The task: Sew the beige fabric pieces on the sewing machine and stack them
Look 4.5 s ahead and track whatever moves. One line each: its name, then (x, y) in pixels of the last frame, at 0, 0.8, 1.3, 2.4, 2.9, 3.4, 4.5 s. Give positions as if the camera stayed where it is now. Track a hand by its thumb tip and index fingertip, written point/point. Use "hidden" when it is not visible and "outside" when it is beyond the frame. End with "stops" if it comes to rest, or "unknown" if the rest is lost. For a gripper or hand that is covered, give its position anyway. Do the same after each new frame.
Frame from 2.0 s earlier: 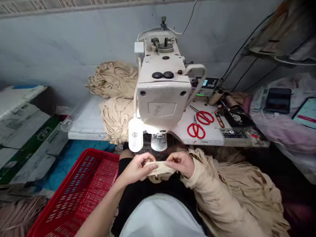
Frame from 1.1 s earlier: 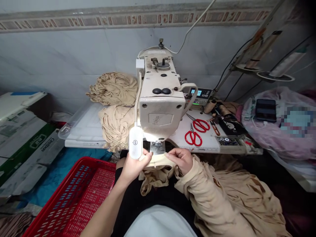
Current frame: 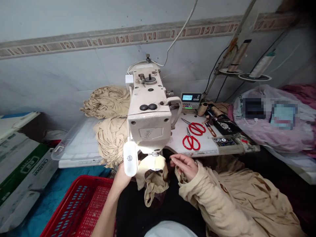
beige fabric piece: (153, 172) (162, 205) (161, 195) (161, 171) (158, 172) (149, 181) (150, 196)
left hand: (139, 162)/(138, 164) (162, 195)/(161, 192) (155, 182)/(154, 188) (150, 155)/(146, 158) unknown
right hand: (172, 159)/(170, 161) (164, 207)/(178, 209) (166, 184)/(167, 189) (168, 154)/(168, 157) (171, 157)/(170, 159) (146, 212)/(145, 211) (158, 196)/(157, 183)

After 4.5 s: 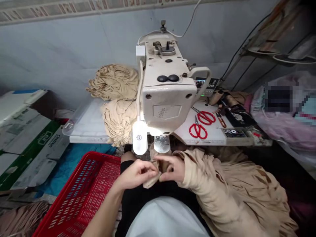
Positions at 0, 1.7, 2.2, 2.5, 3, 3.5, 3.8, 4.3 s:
beige fabric piece: (154, 174) (162, 161) (166, 153) (161, 154) (153, 156) (170, 188) (163, 174) (162, 166)
right hand: (162, 175)/(161, 164) (171, 144)/(173, 149) (174, 140)/(176, 144) (177, 143)/(175, 143) (158, 170)/(157, 163) (165, 192)/(172, 187) (167, 170)/(167, 173) (171, 157)/(170, 163)

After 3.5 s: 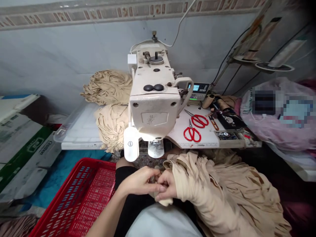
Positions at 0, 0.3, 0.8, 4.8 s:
beige fabric piece: (164, 194) (157, 179) (155, 171) (148, 180)
left hand: (164, 191)/(162, 184) (154, 169)/(151, 175) (147, 163)/(151, 164) (144, 177)/(143, 176)
right hand: (159, 198)/(166, 192) (161, 175)/(161, 178) (164, 162)/(163, 167) (156, 186)/(154, 178)

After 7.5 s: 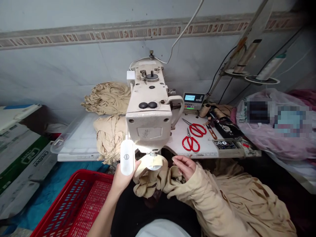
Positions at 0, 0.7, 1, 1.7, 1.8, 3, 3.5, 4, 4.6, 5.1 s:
beige fabric piece: (151, 174) (161, 187) (163, 205) (158, 192) (157, 193) (158, 172) (149, 175) (150, 202) (156, 196) (152, 189)
left hand: (139, 163)/(135, 167) (158, 201)/(158, 203) (166, 199)/(162, 195) (153, 185)/(150, 191) (150, 184)/(148, 185) (149, 152)/(139, 158) (133, 173)/(133, 177) (149, 196)/(147, 201) (150, 193)/(147, 200) (148, 203)/(151, 207)
right hand: (173, 160)/(172, 161) (159, 185)/(160, 193) unknown

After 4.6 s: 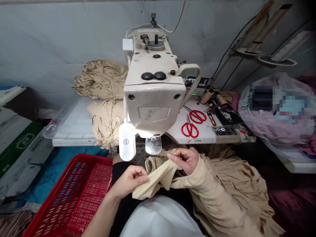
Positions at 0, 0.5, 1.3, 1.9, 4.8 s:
beige fabric piece: (156, 178) (151, 172) (157, 183) (156, 173) (157, 186)
left hand: (150, 175)/(147, 181) (148, 184)/(151, 187) (156, 181)/(155, 183) (148, 167)/(151, 164) (160, 178)/(156, 181)
right hand: (169, 156)/(171, 161) (162, 164)/(159, 156) (158, 191)/(156, 186) (163, 164)/(162, 168) unknown

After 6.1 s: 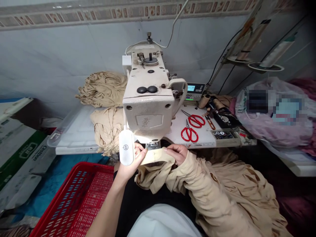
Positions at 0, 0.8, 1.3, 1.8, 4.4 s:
right hand: (163, 149)/(165, 154) (165, 145)/(165, 149) (166, 148)/(167, 156) (167, 151)/(170, 158) unknown

